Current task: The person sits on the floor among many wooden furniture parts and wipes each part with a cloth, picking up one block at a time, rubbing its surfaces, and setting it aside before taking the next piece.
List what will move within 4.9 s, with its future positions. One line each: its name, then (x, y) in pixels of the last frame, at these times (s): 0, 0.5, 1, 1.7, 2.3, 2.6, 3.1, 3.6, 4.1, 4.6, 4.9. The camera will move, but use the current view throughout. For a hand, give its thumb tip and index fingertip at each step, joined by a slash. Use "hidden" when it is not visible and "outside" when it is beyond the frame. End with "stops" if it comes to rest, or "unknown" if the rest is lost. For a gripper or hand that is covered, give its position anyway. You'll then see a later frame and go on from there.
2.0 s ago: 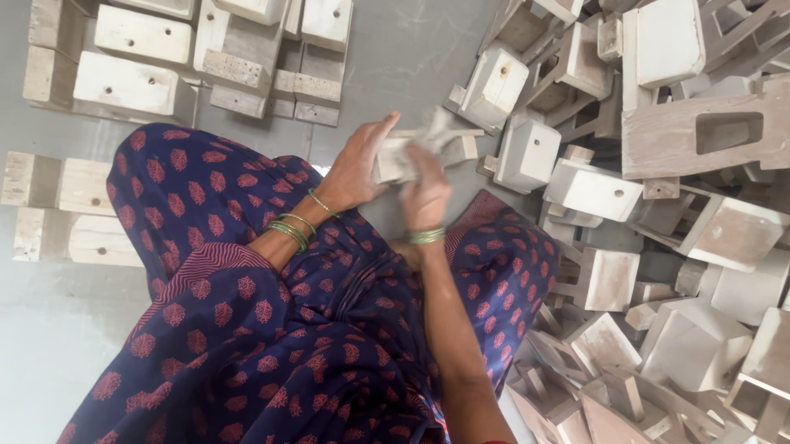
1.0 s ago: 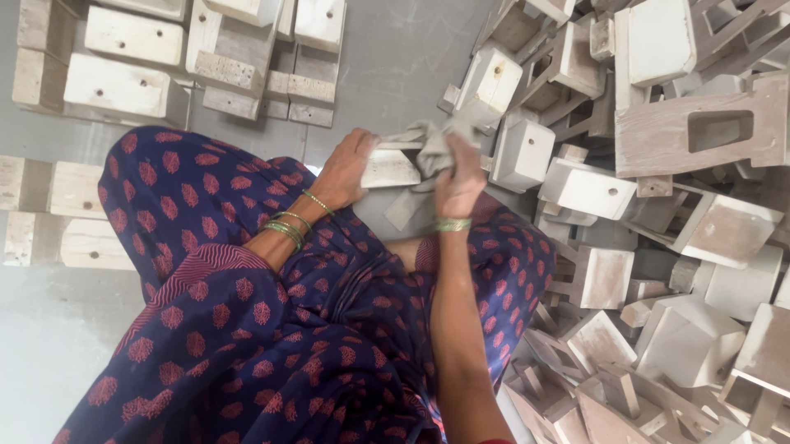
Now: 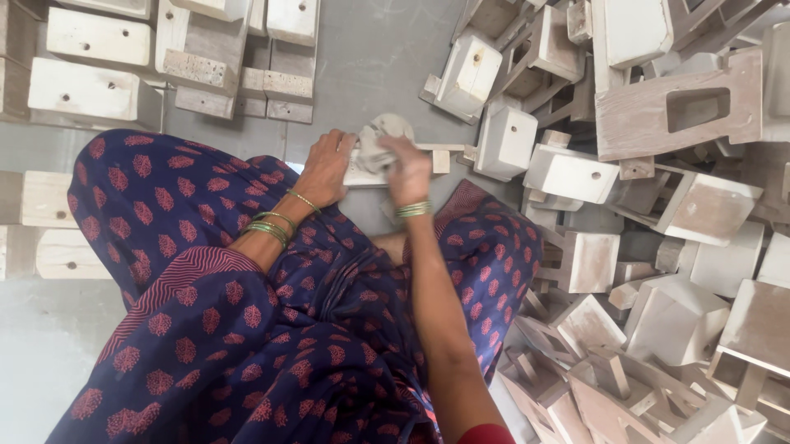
grey wiping cloth: (381, 139) (440, 150) (447, 167) (454, 172) (420, 191) (414, 150) (378, 171) (384, 176) (386, 168) (374, 175) (393, 166)
wooden plank part with white block: (395, 164) (393, 160) (385, 170) (364, 149) (368, 145) (374, 144) (373, 144) (375, 143) stops
left hand: (339, 181)/(356, 139) (356, 185)/(365, 132) (360, 177)/(351, 148) (329, 161)/(345, 121) (353, 165)/(347, 113) (356, 165)/(352, 118) (353, 163)/(350, 117) (358, 166)/(352, 117) (356, 166)/(352, 118) stops
right hand: (405, 163)/(390, 140) (439, 173)/(436, 150) (487, 159)/(490, 153) (472, 162)/(481, 149) (429, 181)/(434, 174) (428, 163)/(430, 153) (403, 185)/(404, 187) (402, 175)/(398, 153) (402, 181)/(399, 158) (390, 193)/(376, 178) (400, 153)/(398, 124)

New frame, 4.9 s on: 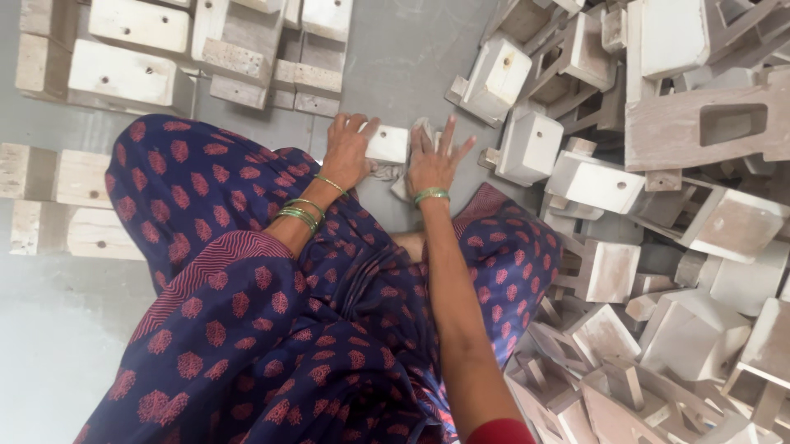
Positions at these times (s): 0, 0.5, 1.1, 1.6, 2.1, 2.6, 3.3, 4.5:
grey wiping cloth: (409, 166) (398, 174) (398, 168) (358, 196) (413, 160) (441, 161) (423, 150) (355, 149)
left hand: (373, 164)/(377, 118) (376, 166)/(376, 118) (378, 162)/(371, 113) (379, 154)/(368, 105) (377, 157)/(366, 111) (385, 140)/(361, 131) (385, 138)/(363, 139) (355, 133)/(380, 151)
right hand: (417, 154)/(416, 126) (412, 174)/(414, 162) (389, 170)/(399, 147) (358, 201)/(362, 204) (402, 152)/(410, 145) (449, 157)/(455, 150) (419, 147)/(424, 135) (377, 171)/(365, 152)

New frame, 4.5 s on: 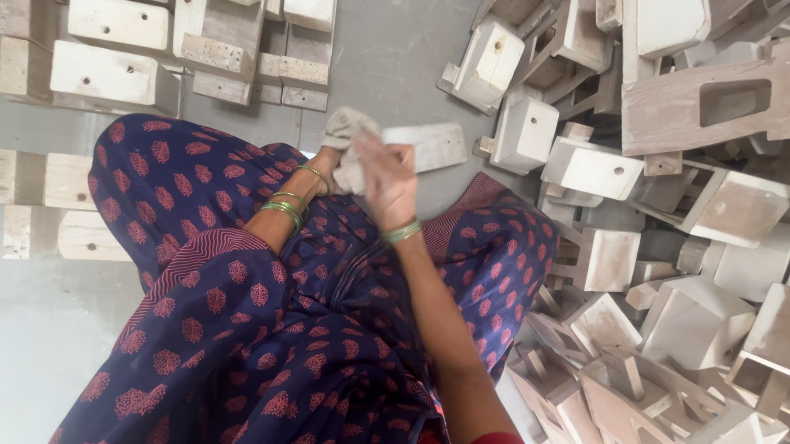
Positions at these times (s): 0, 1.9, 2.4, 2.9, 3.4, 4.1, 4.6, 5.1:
grey wiping cloth: (351, 143) (430, 144) (426, 141) (425, 137) (421, 134) (417, 130) (483, 144) (464, 147)
wooden plank part with white block: (402, 150) (103, 29) (103, 21) stops
wooden plank part with white block: (73, 230) (73, 230) (73, 230) (85, 233) (103, 272) (251, 202) (375, 143) (386, 142)
left hand: (352, 127)/(378, 144) (44, 23)/(40, 11) (105, 199)/(65, 187) (158, 240)/(128, 163) (158, 277)/(142, 231) (120, 254)/(37, 197) (393, 148)/(415, 96) (396, 152)/(416, 111)
right hand: (373, 165)/(361, 146) (445, 154)/(449, 140) (437, 152)/(442, 139) (436, 148)/(440, 135) (433, 144)/(439, 131) (412, 181)/(413, 143) (496, 139)/(508, 128) (512, 133)/(498, 118)

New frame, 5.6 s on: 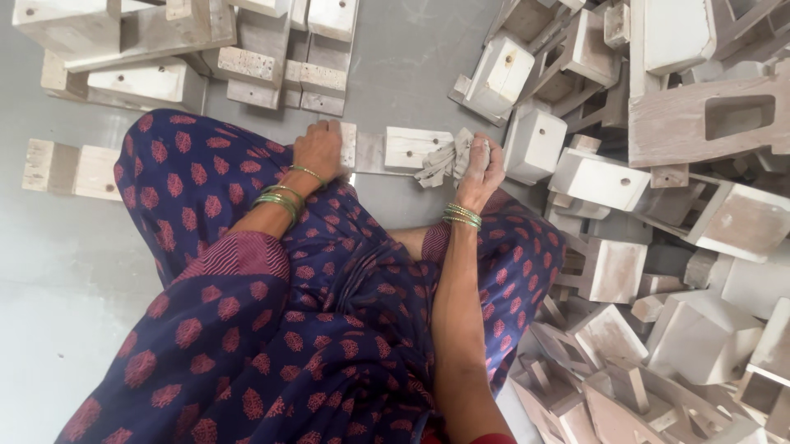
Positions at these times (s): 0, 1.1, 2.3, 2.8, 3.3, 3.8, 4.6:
grey wiping cloth: (448, 160) (440, 148) (463, 139) (398, 150) (426, 144) (449, 138) (387, 159)
wooden plank part with white block: (383, 149) (407, 151) (411, 151) (418, 149) (411, 148) (411, 147) (403, 132)
left hand: (347, 170)/(336, 127) (375, 176)/(371, 124) (378, 177)/(371, 126) (388, 171)/(374, 131) (395, 164)/(368, 141) (394, 163)/(366, 142) (376, 131)/(362, 154)
right hand: (479, 142)/(476, 137) (432, 137)/(438, 127) (455, 139)/(473, 117) (411, 159)/(412, 137) (427, 145)/(434, 114) (447, 154)/(458, 119) (386, 165)/(391, 146)

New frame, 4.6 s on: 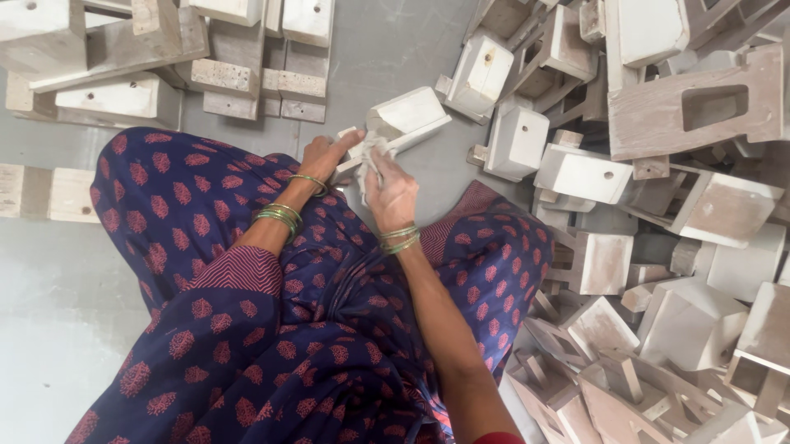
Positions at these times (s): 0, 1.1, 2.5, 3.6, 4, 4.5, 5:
grey wiping cloth: (373, 162) (431, 119) (393, 151) (415, 165) (444, 171) (429, 182) (407, 165)
wooden plank part with white block: (388, 133) (383, 147) (412, 158) (418, 160) (412, 170) (406, 157) (403, 154)
left hand: (361, 134)/(347, 158) (342, 125)/(366, 147) (388, 182)/(371, 98) (389, 188)/(372, 99) (384, 173)/(349, 145) (370, 178)/(364, 137) (360, 169)/(357, 133)
right hand: (372, 168)/(376, 148) (422, 149)/(426, 114) (404, 167)/(405, 147) (434, 174)/(419, 163) (475, 158)/(486, 159) (454, 166)/(468, 156) (409, 176)/(408, 156)

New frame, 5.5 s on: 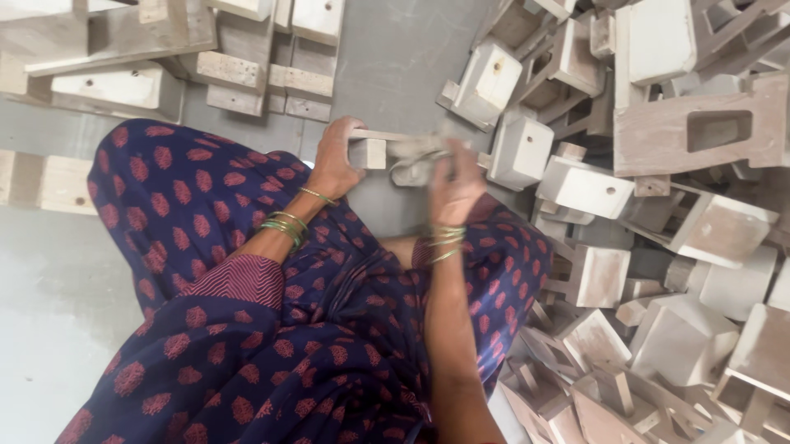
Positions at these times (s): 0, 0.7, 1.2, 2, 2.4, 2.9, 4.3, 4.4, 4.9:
grey wiping cloth: (421, 160) (416, 152) (453, 147) (414, 147) (450, 145) (435, 182) (388, 126) (366, 127) (419, 156)
wooden plank part with white block: (407, 152) (403, 152) (404, 153) (395, 146) (388, 155) (375, 150) (403, 146) stops
left hand: (361, 166)/(362, 129) (361, 165)/(356, 129) (357, 164)/(354, 131) (360, 164)/(342, 126) (358, 147)/(335, 122) (350, 132)/(324, 128) (350, 122)/(356, 130) stops
right hand: (448, 162)/(448, 143) (429, 158)/(420, 127) (446, 171)/(451, 149) (450, 176)/(444, 151) (466, 149)/(462, 137) (450, 148)/(438, 156) (399, 135)/(392, 112) (374, 142)/(363, 118) (431, 153)/(435, 132)

